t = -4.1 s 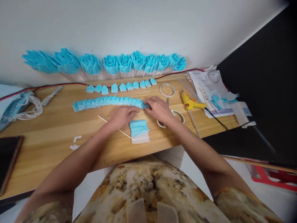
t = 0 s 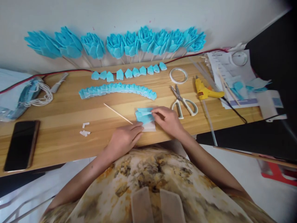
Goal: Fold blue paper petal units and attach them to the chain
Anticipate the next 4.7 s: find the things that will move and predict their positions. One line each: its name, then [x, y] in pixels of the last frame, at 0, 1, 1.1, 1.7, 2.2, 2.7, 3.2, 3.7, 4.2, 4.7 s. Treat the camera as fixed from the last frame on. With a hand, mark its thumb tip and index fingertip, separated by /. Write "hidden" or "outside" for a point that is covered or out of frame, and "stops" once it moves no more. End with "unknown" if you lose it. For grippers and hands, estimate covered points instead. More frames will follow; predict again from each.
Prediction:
blue paper square with white backing: [144, 115] [140, 124] [138, 125] [134, 127] [144, 118] [140, 114] [137, 115] [131, 114] [133, 118] [133, 118]
white paper square: [149, 127] [154, 117] [154, 122] [153, 125] [153, 129] [153, 129] [153, 129] [153, 129] [153, 129] [153, 123]
white paper square: hidden hidden hidden hidden hidden hidden [145, 115] [157, 111] [146, 121] [122, 117]
left hand: [141, 132]/[144, 130] [132, 116]/[133, 113] [131, 116]/[132, 114] [128, 115]/[127, 109] [134, 116]/[138, 118] [138, 118]/[138, 123] [139, 116]/[133, 124] [131, 112]/[127, 115] [143, 115]/[143, 95] [120, 109]/[120, 96]
right hand: [153, 114]/[150, 115] [161, 110]/[157, 109] [160, 111]/[155, 103] [138, 123]/[133, 111] [147, 115]/[143, 105] [146, 118]/[149, 123] [151, 115]/[153, 119] [164, 111]/[166, 114] [155, 117]/[156, 121] [157, 118]/[156, 119]

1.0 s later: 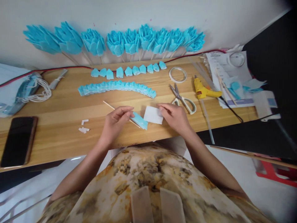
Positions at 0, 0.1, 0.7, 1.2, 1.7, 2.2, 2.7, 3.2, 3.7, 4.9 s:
blue paper square with white backing: [139, 121] [137, 122] [134, 124] [144, 115] [140, 112] [136, 112] [130, 111] [133, 115] stops
white paper square: [154, 115] [153, 119] [153, 121] [153, 124] [153, 124] [153, 124] [153, 124] [153, 124] [152, 120] [265, 87]
white paper square: hidden hidden hidden hidden hidden [144, 112] [156, 108] [146, 118] [122, 114] [128, 116]
left hand: [132, 112]/[133, 110] [131, 113]/[132, 111] [128, 111]/[128, 105] [134, 113]/[138, 115] [138, 115]/[138, 120] [139, 112]/[133, 121] [131, 108]/[127, 112] [143, 112]/[144, 92] [120, 105]/[120, 93] [127, 108]/[126, 97]
right hand: [161, 108]/[157, 107] [160, 108]/[155, 101] [138, 120]/[133, 108] [147, 112]/[144, 101] [146, 115]/[148, 119] [150, 112]/[153, 116] [164, 108]/[166, 111] [155, 114]/[155, 118] [157, 116]/[156, 117] [263, 79]/[273, 71]

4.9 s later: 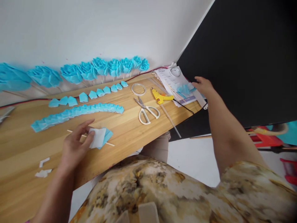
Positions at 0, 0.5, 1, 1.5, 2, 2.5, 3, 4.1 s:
blue paper square with white backing: [106, 136] [106, 136] [106, 136] [106, 136] [106, 136] [99, 134] [130, 107] [127, 109]
white paper square: [97, 138] [95, 137] [91, 137] [102, 121] [117, 134] [119, 132] [121, 130] [121, 130]
thin wooden stick: [90, 138] [90, 138] [90, 138] [90, 138] [90, 138] [92, 139] [97, 134] [103, 123]
left hand: [94, 130]/[92, 120] [91, 131]/[93, 120] [89, 129]/[88, 118] [76, 128]/[66, 114] [81, 147]/[89, 140] [80, 146]/[89, 133] [85, 139]/[88, 140] [115, 127]/[121, 125]
right hand: [192, 83]/[195, 77] [179, 89]/[182, 88] [149, 102]/[144, 97] [104, 124]/[107, 123] [117, 130]/[111, 126] [107, 133]/[108, 135] [130, 115]/[134, 114] [128, 112]/[130, 113]

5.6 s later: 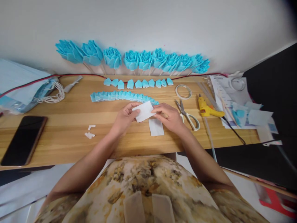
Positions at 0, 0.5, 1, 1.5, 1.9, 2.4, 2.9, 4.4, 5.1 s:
blue paper square with white backing: [144, 111] [145, 113] [146, 112] [147, 113] [152, 122] [147, 114] [148, 112] [145, 112] [147, 109]
left hand: [144, 110]/[141, 106] [146, 113]/[144, 107] [148, 113]/[146, 107] [145, 117]/[145, 105] [150, 121]/[144, 97] [149, 114]/[147, 116] [151, 115]/[149, 118] [149, 114]/[145, 123] [148, 114]/[143, 118]
right hand: [153, 114]/[150, 114] [153, 115]/[152, 116] [153, 115]/[151, 111] [152, 117]/[150, 108] [162, 116]/[156, 122] [153, 118]/[152, 108] [153, 116]/[153, 105] [151, 114]/[152, 112] [149, 116]/[146, 104]

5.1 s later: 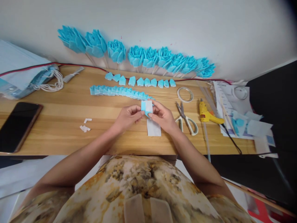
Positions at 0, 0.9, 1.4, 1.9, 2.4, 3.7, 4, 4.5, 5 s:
blue paper square with white backing: [147, 107] [149, 117] [149, 115] [150, 118] [147, 118] [147, 116] [147, 115] [148, 116] [147, 112]
left hand: [147, 112]/[141, 116] [149, 118]/[143, 125] [147, 115]/[143, 122] [147, 117]/[143, 125] [148, 114]/[143, 122] [145, 112]/[141, 120] stops
right hand: [147, 115]/[146, 102] [150, 113]/[149, 112] [150, 114]/[148, 108] [147, 115]/[149, 116] [151, 115]/[151, 115] [151, 108]/[151, 117] [149, 110]/[151, 117] [148, 114]/[150, 116] [151, 112]/[150, 102]

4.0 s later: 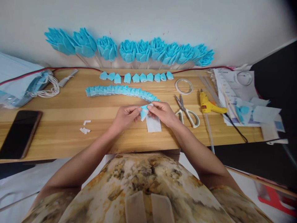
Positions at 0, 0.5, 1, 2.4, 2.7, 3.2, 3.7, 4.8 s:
right hand: [146, 107]/[150, 113] [145, 111]/[148, 112] [148, 108]/[146, 98] [150, 109]/[144, 106] [147, 108]/[144, 99] [147, 110]/[142, 103] [150, 103]/[151, 108] [144, 111]/[146, 114]

